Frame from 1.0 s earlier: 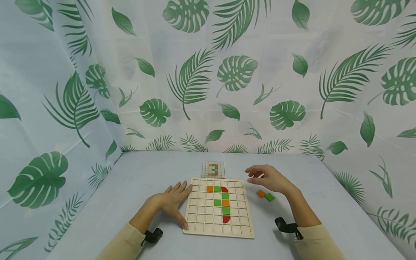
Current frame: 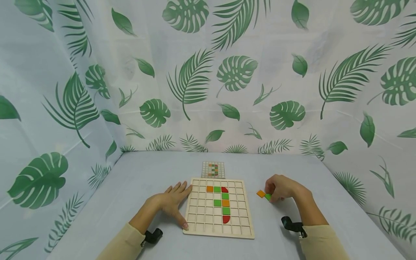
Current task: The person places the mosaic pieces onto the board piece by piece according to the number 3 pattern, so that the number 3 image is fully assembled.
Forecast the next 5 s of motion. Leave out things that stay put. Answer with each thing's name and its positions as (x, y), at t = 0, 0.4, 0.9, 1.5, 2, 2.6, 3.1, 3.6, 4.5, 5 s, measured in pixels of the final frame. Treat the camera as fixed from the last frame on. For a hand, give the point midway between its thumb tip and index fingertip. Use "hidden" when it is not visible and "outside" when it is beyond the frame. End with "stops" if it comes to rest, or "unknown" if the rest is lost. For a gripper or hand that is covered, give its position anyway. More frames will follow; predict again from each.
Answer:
green square mosaic tile: (268, 196) (269, 197) (268, 196) (250, 176) (237, 177) (225, 186) (216, 196) (215, 210) (217, 218) (217, 219)
right hand: (275, 198) (276, 198) (274, 196) (256, 174) (244, 175) (231, 184) (223, 194) (222, 208) (225, 216) (224, 218)

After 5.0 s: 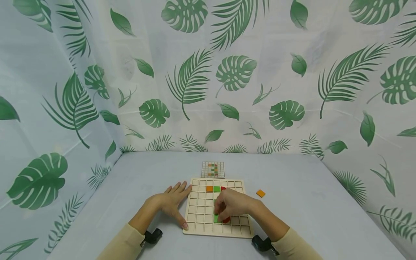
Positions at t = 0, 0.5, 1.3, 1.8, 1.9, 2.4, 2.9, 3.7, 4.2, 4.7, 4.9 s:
orange square mosaic tile: (261, 193) (261, 193) (261, 193) (261, 193) (261, 193) (260, 194) (259, 195) (242, 180) (224, 187) (215, 195) (212, 203)
right hand: (223, 218) (224, 193) (250, 182) (258, 192) (260, 193) (266, 196) (265, 197) (248, 180) (230, 185) (221, 195) (218, 201)

